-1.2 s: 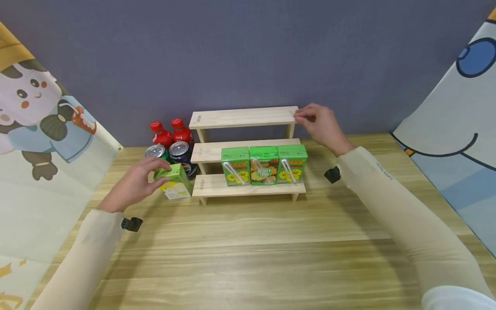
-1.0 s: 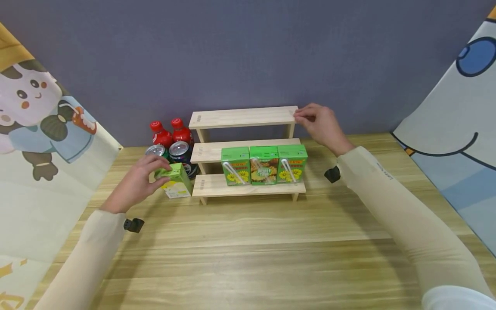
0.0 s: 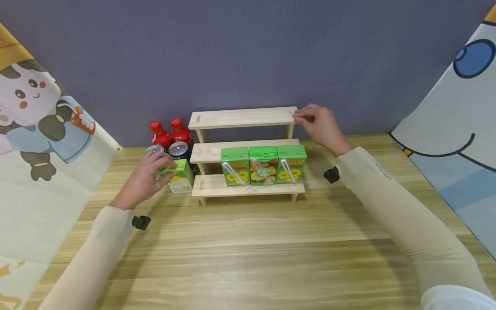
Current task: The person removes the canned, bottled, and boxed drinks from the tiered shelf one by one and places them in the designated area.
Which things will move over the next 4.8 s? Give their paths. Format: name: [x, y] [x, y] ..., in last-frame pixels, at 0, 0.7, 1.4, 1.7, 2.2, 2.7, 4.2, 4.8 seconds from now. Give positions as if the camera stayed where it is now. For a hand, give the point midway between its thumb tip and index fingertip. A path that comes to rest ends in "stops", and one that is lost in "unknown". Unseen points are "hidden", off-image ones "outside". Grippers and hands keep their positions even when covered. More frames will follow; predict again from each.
green chrysanthemum tea carton: [236, 166] [236, 166] [236, 166] [236, 166] [236, 166] [228, 169] [145, 183] [149, 186]
left hand: [175, 173] [197, 163] [233, 160] [237, 161] [238, 162] [230, 163] [137, 180] [142, 183]

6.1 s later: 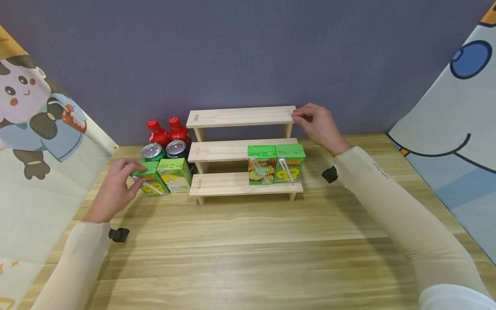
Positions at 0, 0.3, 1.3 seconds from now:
left hand: [143, 178] [141, 178] [155, 172]

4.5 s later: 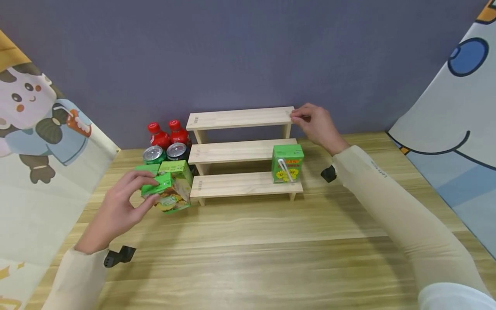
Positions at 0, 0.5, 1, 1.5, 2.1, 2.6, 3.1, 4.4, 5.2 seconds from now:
green and brown drink carton: [167, 193] [171, 198] [175, 192] [176, 191] [183, 188] stops
green chrysanthemum tea carton: [288, 164] [288, 164] [288, 164] [288, 164] [288, 164] [288, 164] [288, 164] [272, 165] [239, 162]
left hand: [157, 194] [164, 198] [167, 192] [167, 190] [207, 177] [241, 170] [282, 159] [274, 158] [237, 155]

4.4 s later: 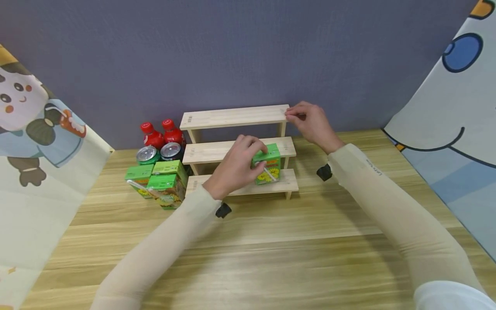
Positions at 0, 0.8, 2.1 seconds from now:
green chrysanthemum tea carton: [267, 164] [233, 161] [130, 205]
left hand: [267, 158] [230, 155] [120, 202]

